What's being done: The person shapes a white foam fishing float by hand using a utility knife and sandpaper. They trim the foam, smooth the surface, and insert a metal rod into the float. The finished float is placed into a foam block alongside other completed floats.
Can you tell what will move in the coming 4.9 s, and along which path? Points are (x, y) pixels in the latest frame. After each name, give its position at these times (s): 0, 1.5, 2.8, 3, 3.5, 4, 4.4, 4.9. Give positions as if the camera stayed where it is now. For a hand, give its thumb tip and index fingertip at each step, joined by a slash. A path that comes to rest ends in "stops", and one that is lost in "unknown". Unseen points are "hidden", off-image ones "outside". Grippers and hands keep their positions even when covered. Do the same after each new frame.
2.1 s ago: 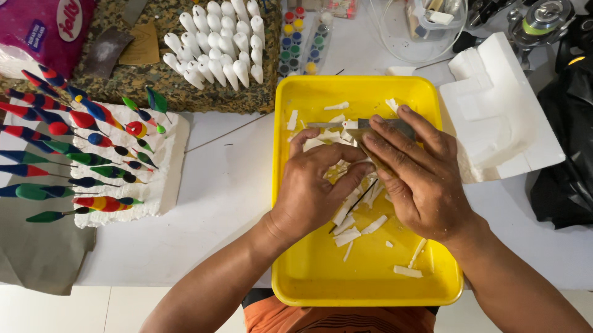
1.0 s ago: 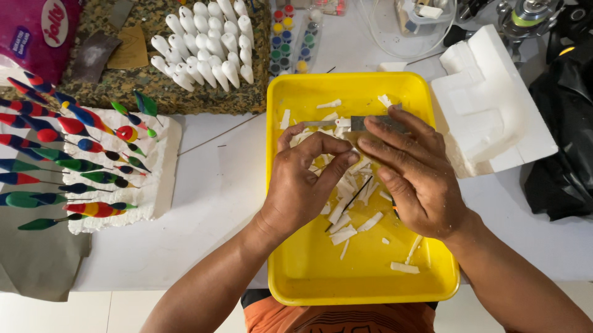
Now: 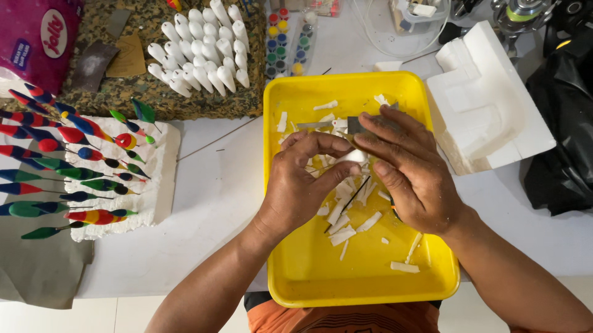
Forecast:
brown sandpaper piece: (356, 141) (339, 145) (354, 145) (357, 154) (360, 150) (347, 148) (357, 156) (369, 123)
left hand: (358, 167)/(346, 152) (349, 165)/(335, 159) (355, 166)/(348, 156) (354, 166)/(350, 156) (351, 162)/(352, 156) (347, 162)/(337, 161) (353, 162)/(351, 154) (344, 157)/(350, 128)
right hand: (378, 162)/(359, 137) (364, 171)/(346, 147) (371, 169)/(357, 139) (371, 169)/(357, 134) (369, 166)/(357, 132) (365, 178)/(349, 151) (369, 172)/(353, 141) (396, 155)/(380, 118)

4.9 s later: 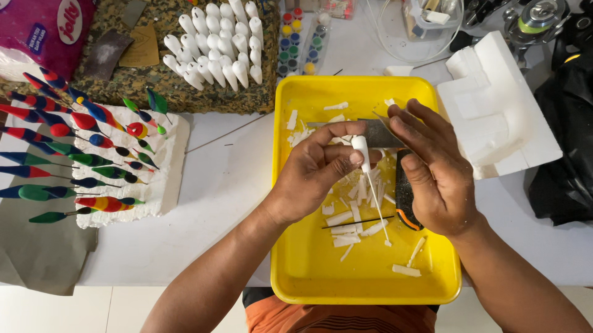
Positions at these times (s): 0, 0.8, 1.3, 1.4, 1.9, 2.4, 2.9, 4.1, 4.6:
white foam float body: (361, 151) (351, 143) (346, 141) (350, 147) (348, 146) (351, 151) (349, 157) (348, 152) (354, 159)
brown sandpaper piece: (387, 125) (379, 150) (374, 168) (379, 170) (396, 175) (391, 174) stops
thin black rod: (358, 222) (358, 222) (358, 222) (358, 222) (358, 222) (358, 222) (349, 227) (412, 178) (430, 171)
thin white stick: (376, 203) (378, 207) (368, 197) (368, 186) (365, 183) (366, 196) (380, 166) stops
left hand: (357, 159)/(363, 131) (348, 149)/(358, 140) (341, 144)/(349, 133) (341, 143)/(350, 131) (344, 149)/(347, 130) (348, 156)/(351, 135) (348, 166)/(342, 131) (351, 163)/(359, 138) (354, 167)/(364, 151)
right hand: (410, 158)/(396, 121) (383, 184)/(360, 157) (385, 193)/(363, 165) (384, 166)/(365, 143) (407, 185)/(397, 157) (365, 211)/(383, 204) (368, 216)/(376, 218) (420, 185)/(424, 178) (427, 174)/(431, 168)

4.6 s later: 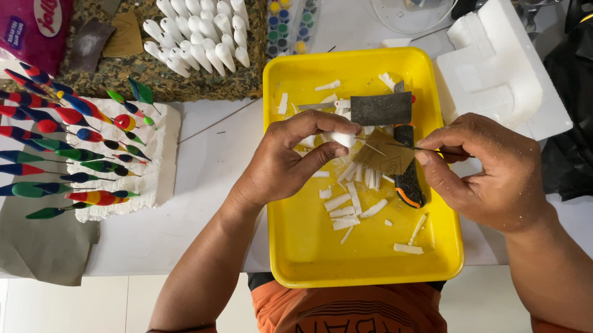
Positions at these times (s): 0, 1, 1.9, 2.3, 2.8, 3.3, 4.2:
white foam float body: (343, 139) (348, 142) (338, 118) (325, 111) (329, 114) (325, 112) (331, 116)
thin black rod: (422, 148) (417, 155) (395, 133) (369, 135) stops
left hand: (343, 147)/(353, 130) (348, 152)/(357, 136) (332, 127)/(326, 99) (318, 118)/(303, 104) (324, 121)/(307, 113) (321, 119)/(302, 109) (326, 124)/(307, 114)
right hand: (422, 152)/(426, 145) (426, 148)/(433, 151) (408, 140)/(407, 132) (381, 149)/(385, 140) (386, 150)/(377, 151) (382, 156)/(391, 151) (379, 154)/(386, 154)

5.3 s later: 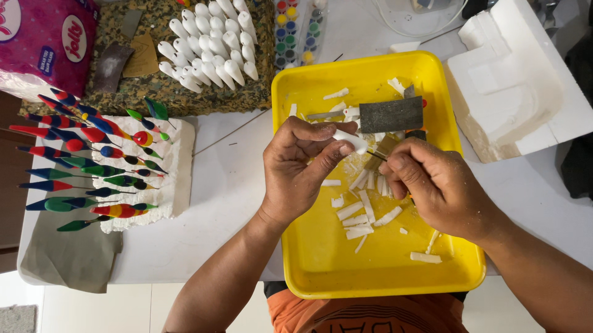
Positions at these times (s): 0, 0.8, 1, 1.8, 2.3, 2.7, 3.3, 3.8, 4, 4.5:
white foam float body: (351, 141) (355, 145) (354, 143) (357, 145) (353, 143) (355, 144) (351, 139) (349, 139) (359, 148) (366, 154)
thin black rod: (380, 157) (380, 158) (384, 158) (383, 158) (388, 160) (379, 157) (377, 155) (377, 155) (378, 159) (351, 138)
left hand: (345, 151)/(326, 139) (349, 155)/(330, 146) (348, 154)/(329, 145) (350, 156)/(330, 147) (348, 154)/(327, 146) (351, 155)/(329, 142) (350, 150)/(330, 128) (345, 144)/(335, 131) (356, 153)/(345, 138) (353, 149)/(359, 135)
right hand: (395, 159)/(390, 175) (393, 162)/(383, 175) (384, 169)/(397, 164) (381, 170)/(393, 169) (381, 172)/(393, 164) (386, 166)/(386, 170) (388, 162)/(381, 169) (385, 168)/(386, 169) (382, 167)/(383, 176) (379, 165)/(366, 176)

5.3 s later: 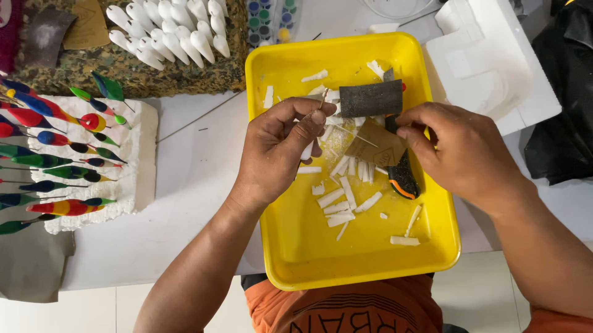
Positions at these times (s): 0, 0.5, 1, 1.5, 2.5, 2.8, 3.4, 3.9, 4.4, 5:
thin black rod: (321, 105) (302, 156) (333, 118) hidden hidden (325, 120) hidden hidden hidden hidden
black and orange utility knife: (399, 162) (399, 154) (414, 188) (385, 149) (371, 136) (403, 103) (367, 132) (368, 134) (376, 132) (372, 135)
left hand: (319, 115)/(328, 116) (316, 115)/(326, 111) (325, 128)/(334, 111) (328, 129)/(334, 117) (327, 130)/(320, 135) (314, 118)/(313, 121) (324, 128)/(323, 131) (325, 130)/(321, 139) (327, 128)/(336, 122) (325, 133)/(325, 131)
right hand: (406, 132)/(402, 123) (382, 136)/(400, 106) (393, 169)/(386, 139) (374, 170)/(377, 121) (369, 152)/(359, 112) (399, 122)/(395, 79) (361, 147)/(350, 105) (363, 149)/(349, 106) (371, 150)/(363, 109) (368, 150)/(355, 111)

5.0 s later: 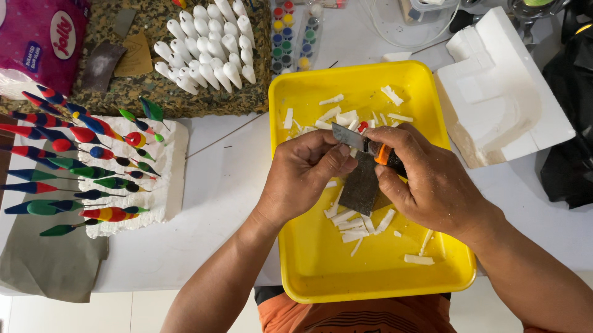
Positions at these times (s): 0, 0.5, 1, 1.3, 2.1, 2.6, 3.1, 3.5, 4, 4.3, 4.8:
white foam float body: hidden (328, 176) (356, 170) (357, 151) (371, 145) (367, 150) (366, 152) (363, 152) (344, 165) (344, 169) hidden
thin black rod: hidden (316, 195) (345, 149) (340, 138) (396, 139) (392, 142) (396, 143) (395, 144) (380, 157) (372, 162) (371, 159)
black and orange utility knife: (385, 155) (397, 139) (380, 165) (396, 193) stops
left hand: (342, 152)/(342, 150) (338, 145)/(350, 133) (339, 140)/(338, 140) (327, 132)/(326, 132) (355, 160)/(353, 147) (361, 162)/(358, 145) (360, 162)/(359, 146) (358, 161)/(357, 145) (364, 162)/(363, 158) (363, 171)/(363, 162) (358, 156)/(357, 160)
right hand: (382, 169)/(370, 133) (389, 154)/(394, 118) (368, 179)/(376, 148) (381, 185)/(375, 162) (413, 138)/(409, 134) (407, 139)/(405, 138) (415, 137)/(412, 135) (418, 140)/(413, 134) (380, 157)/(383, 145) (374, 154)/(380, 157) (381, 158)/(383, 154)

